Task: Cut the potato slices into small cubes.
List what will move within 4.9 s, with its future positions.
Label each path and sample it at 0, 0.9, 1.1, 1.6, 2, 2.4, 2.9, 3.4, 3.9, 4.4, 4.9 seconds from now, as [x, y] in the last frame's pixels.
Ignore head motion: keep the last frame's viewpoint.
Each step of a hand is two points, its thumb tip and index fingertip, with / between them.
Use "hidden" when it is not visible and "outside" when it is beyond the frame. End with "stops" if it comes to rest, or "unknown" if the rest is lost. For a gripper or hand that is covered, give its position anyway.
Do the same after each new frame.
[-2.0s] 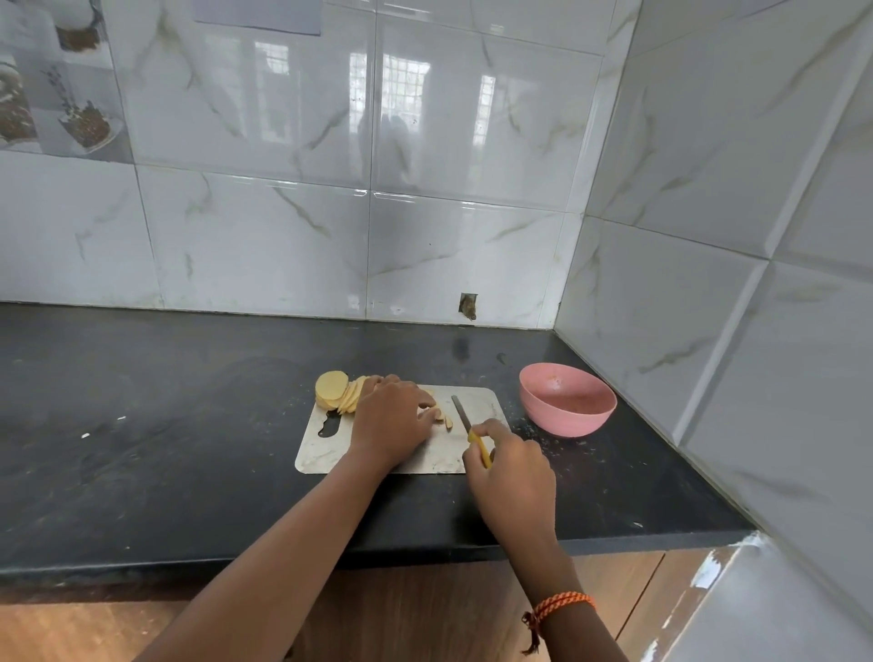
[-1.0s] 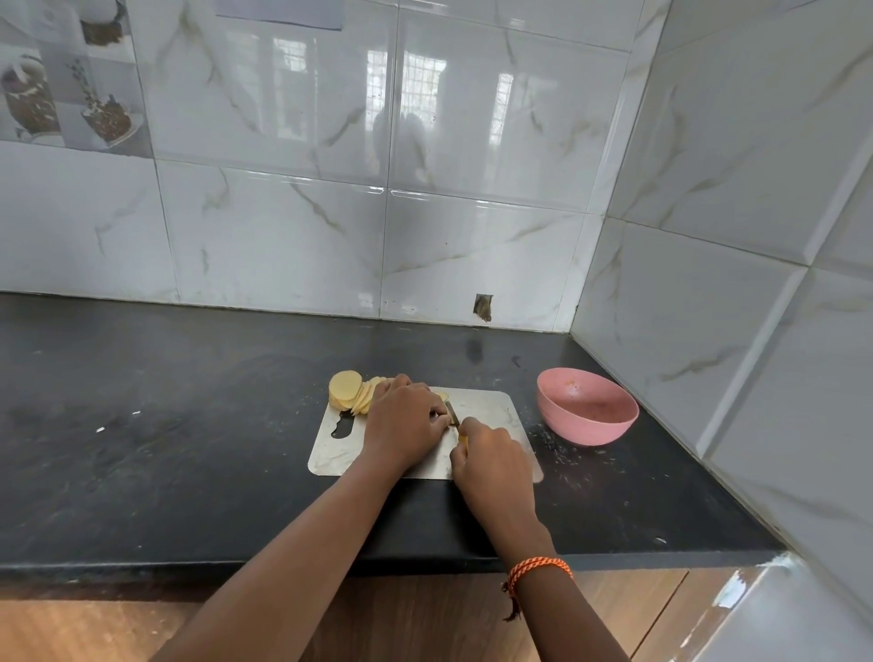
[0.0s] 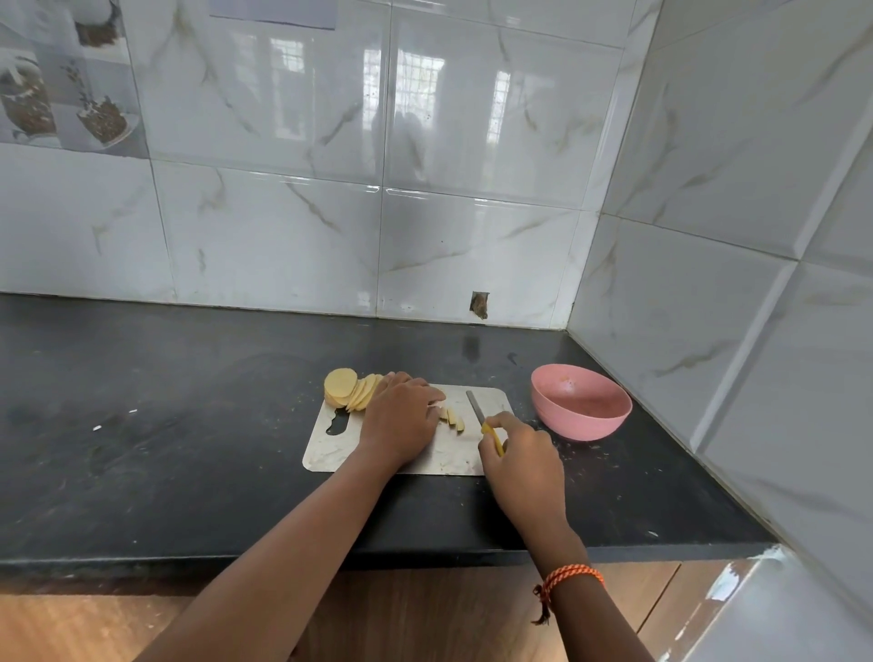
yellow-handled knife: [486, 426] [489, 424] [490, 424] [490, 424] [486, 423] [459, 430] [454, 437] [463, 454] [471, 433] [462, 442] [465, 460]
left hand: [434, 404]/[442, 398] [438, 409]/[460, 409] [440, 413]/[472, 414] [448, 408]/[443, 409] [433, 396]/[436, 404] [431, 405]/[431, 411] stops
right hand: [485, 432]/[485, 420] [490, 429]/[494, 413] [493, 428]/[495, 412] [491, 429]/[492, 415] [486, 427]/[488, 411] [461, 437]/[462, 433] [454, 441]/[454, 442] [459, 458]/[460, 458] [471, 440]/[471, 426] [463, 446]/[461, 438] [463, 467]/[463, 457]

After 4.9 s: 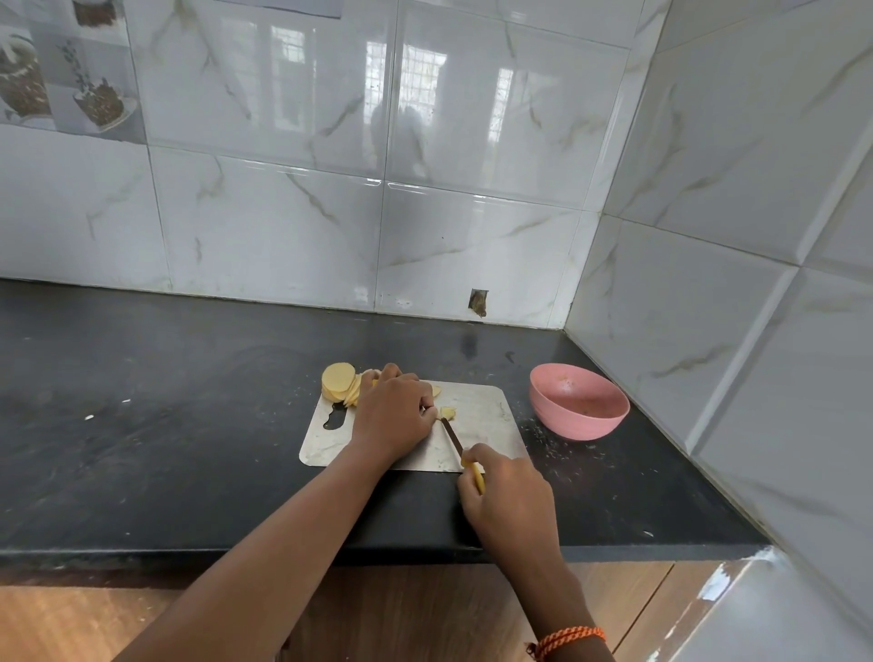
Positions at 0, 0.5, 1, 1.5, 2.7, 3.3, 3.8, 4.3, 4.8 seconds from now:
yellow-handled knife: [464, 457] [481, 430] [416, 448] [476, 415] [471, 418] [469, 424] [472, 437] [464, 417] [458, 420]
small potato slice: [445, 412] [445, 414] [381, 436] hidden hidden hidden hidden hidden hidden
small potato slice: [435, 392] [435, 392] [435, 392] [430, 390] [449, 408] [452, 410] [450, 409] stops
left hand: [431, 405]/[427, 411] [429, 398]/[423, 409] [398, 375]/[407, 384] [415, 385]/[435, 378] [447, 402]/[437, 402] [451, 405]/[442, 402] [448, 406]/[433, 405] [440, 400]/[428, 408] [438, 401]/[431, 408]
right hand: [461, 464]/[461, 455] [482, 432]/[482, 418] [420, 448]/[418, 434] [474, 419]/[477, 407] [473, 422]/[471, 409] [470, 425]/[467, 417] [475, 444]/[472, 437] [465, 425]/[463, 410] [460, 423]/[459, 417]

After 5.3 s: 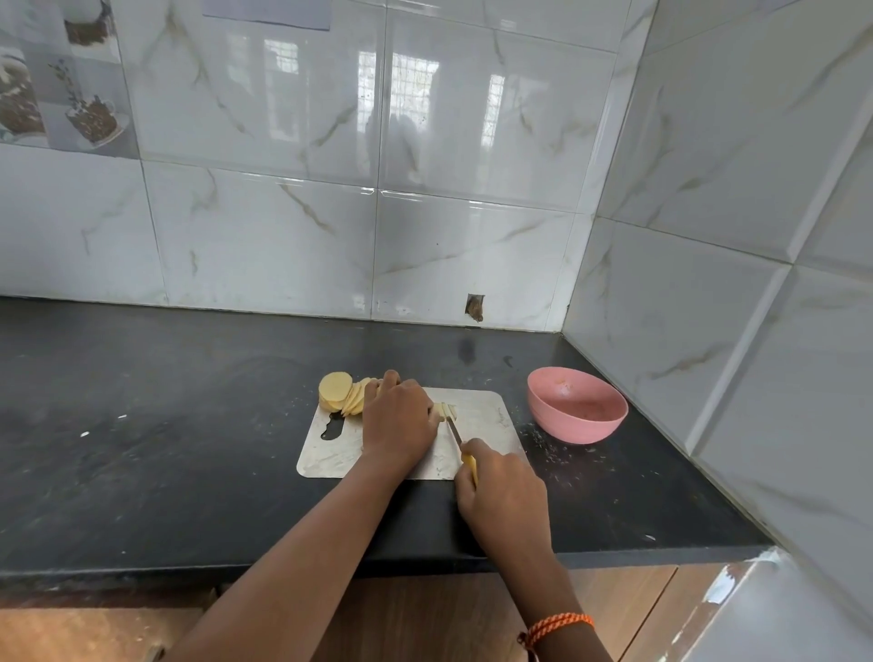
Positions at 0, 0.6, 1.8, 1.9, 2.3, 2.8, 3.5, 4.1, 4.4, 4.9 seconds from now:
yellow-handled knife: [464, 453] [450, 427] [446, 427] [447, 429] [458, 451] [488, 426] [490, 425] [471, 432] [471, 423] [461, 426]
left hand: [430, 404]/[421, 412] [425, 407]/[421, 417] [420, 406]/[421, 416] [422, 404]/[422, 413] [429, 402]/[425, 406] [431, 404]/[439, 410] [444, 401]/[446, 403] [431, 403]/[439, 402] [443, 401]/[438, 407] [446, 404]/[432, 413]
right hand: [463, 458]/[463, 451] [452, 431]/[450, 421] [449, 431]/[446, 420] [448, 432]/[446, 425] [458, 455]/[454, 449] [486, 432]/[485, 414] [489, 427]/[490, 413] [473, 432]/[472, 424] [473, 428]/[470, 414] [467, 435]/[464, 431]

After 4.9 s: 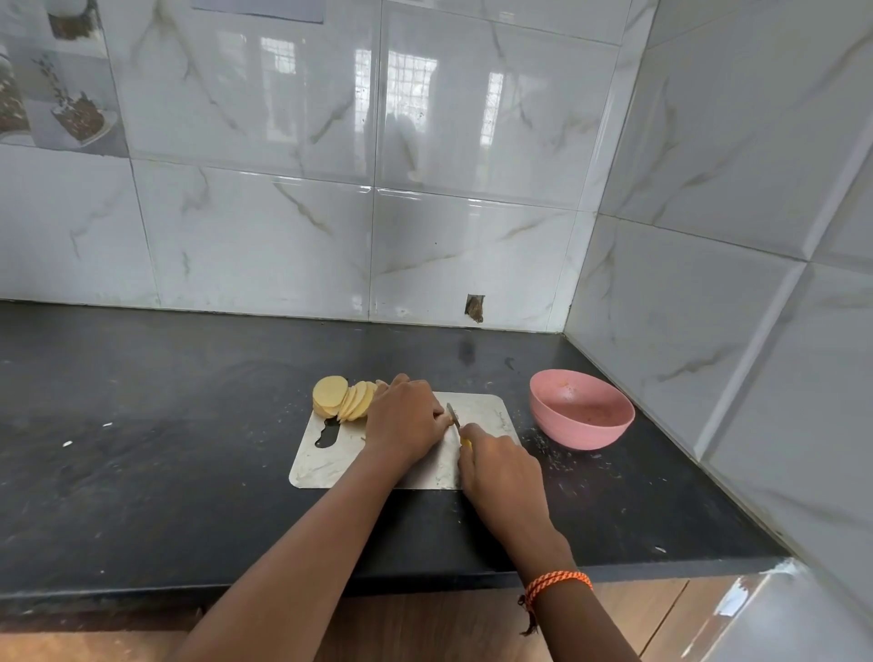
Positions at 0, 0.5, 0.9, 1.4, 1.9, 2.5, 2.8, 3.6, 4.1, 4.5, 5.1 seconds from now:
yellow-handled knife: [461, 433] [469, 429] [454, 431] [464, 453] [449, 431] [463, 450] [445, 431] [477, 437] [453, 447] [435, 457] [457, 432]
small potato slice: [452, 416] [446, 416] [447, 418] [447, 417] [441, 416] [441, 416] [437, 415] [442, 416] [423, 436] [403, 447] [408, 448]
left hand: [445, 409]/[431, 418] [434, 404]/[428, 410] [439, 408]/[430, 415] [435, 406]/[425, 413] [418, 403]/[419, 410] [427, 405]/[419, 411] [402, 398]/[408, 406] [423, 407]/[424, 413] [398, 410]/[424, 419] [388, 399]/[414, 406] [375, 391]/[378, 377]
right hand: [467, 442]/[464, 437] [472, 438]/[468, 419] [461, 438]/[459, 433] [469, 457]/[464, 445] [452, 435]/[450, 425] [468, 452]/[465, 442] [451, 434]/[446, 424] [482, 446]/[480, 423] [459, 451]/[455, 430] [442, 460]/[440, 437] [462, 438]/[462, 415]

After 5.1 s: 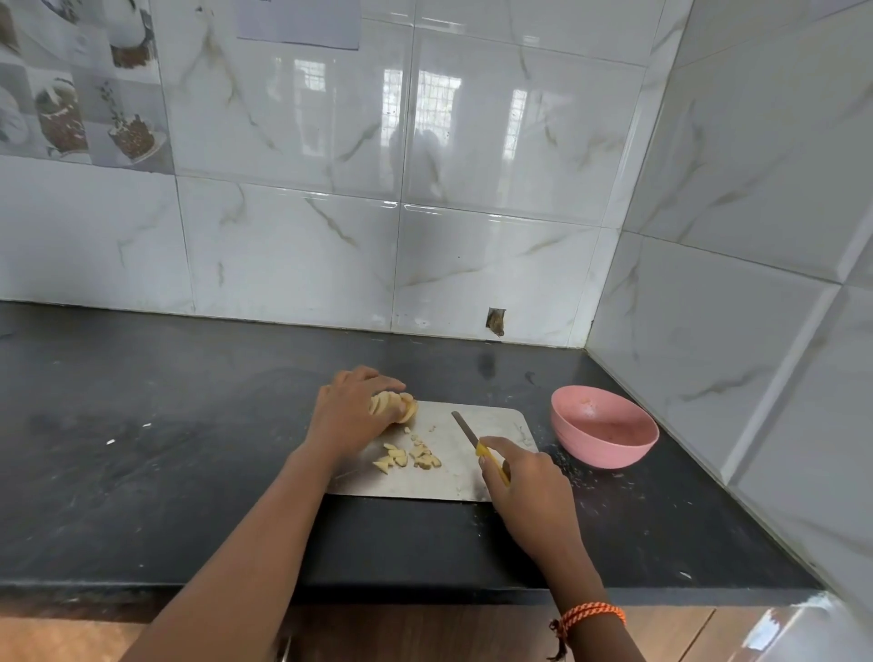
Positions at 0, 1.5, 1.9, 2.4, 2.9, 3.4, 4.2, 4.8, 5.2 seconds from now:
yellow-handled knife: [479, 445] [486, 444] [485, 444] [482, 445] [476, 451] [476, 451] [492, 477] [501, 444] [504, 446]
small potato slice: [405, 407] [455, 432] [458, 432] [459, 435] [459, 435] [458, 436] [465, 430] [465, 431] [468, 436]
left hand: [398, 401]/[401, 388] [444, 421]/[444, 418] [452, 427]/[445, 427] [455, 424]/[452, 420] [456, 425]/[453, 427] [458, 425]/[452, 427] [460, 426]/[446, 437] [449, 426]/[468, 417] [460, 422]/[472, 423]
right hand: [483, 452]/[483, 429] [489, 450]/[487, 436] [488, 451]/[486, 433] [486, 451]/[482, 433] [479, 453]/[475, 436] [480, 454]/[478, 444] [495, 481]/[488, 467] [508, 448]/[504, 431] [507, 448]/[505, 432]

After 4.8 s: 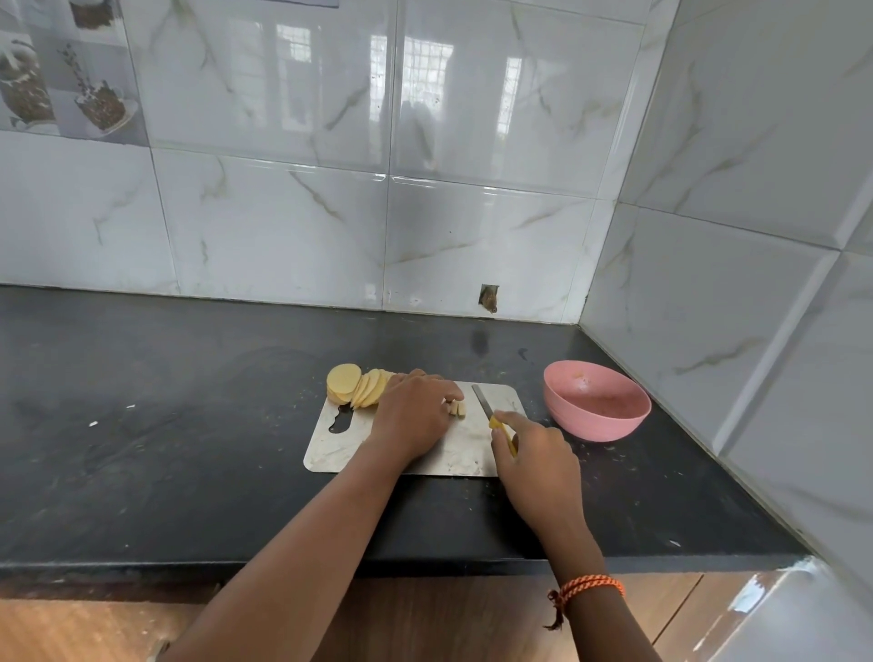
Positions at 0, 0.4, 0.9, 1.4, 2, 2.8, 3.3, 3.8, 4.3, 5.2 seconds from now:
yellow-handled knife: [492, 419] [495, 421] [490, 421] [479, 434] [490, 456] [472, 442] [474, 422] [477, 423] [478, 423] [498, 412]
small potato slice: [456, 407] [459, 412] [463, 411] [459, 412] [464, 415] [417, 428] [417, 428] [417, 428] [417, 428] hidden
stack of round potato slices: [344, 379] [344, 379] [344, 379] [344, 379] [349, 377] [357, 374] [353, 374] [345, 373] [343, 367] [452, 414]
left hand: [441, 403]/[459, 393] [451, 399]/[463, 399] [458, 396]/[451, 402] [452, 397]/[448, 404] [453, 400]/[447, 406] [376, 370]/[382, 376] [362, 365]/[369, 360] [350, 381]/[341, 357] [331, 358]/[331, 358] [438, 407]/[447, 399]
right hand: [499, 423]/[496, 407] [498, 423]/[496, 407] [494, 426]/[492, 410] [482, 437]/[477, 422] [494, 462]/[487, 444] [476, 444]/[472, 421] [476, 426]/[475, 407] [482, 426]/[480, 405] [482, 425]/[482, 404] [501, 413]/[504, 399]

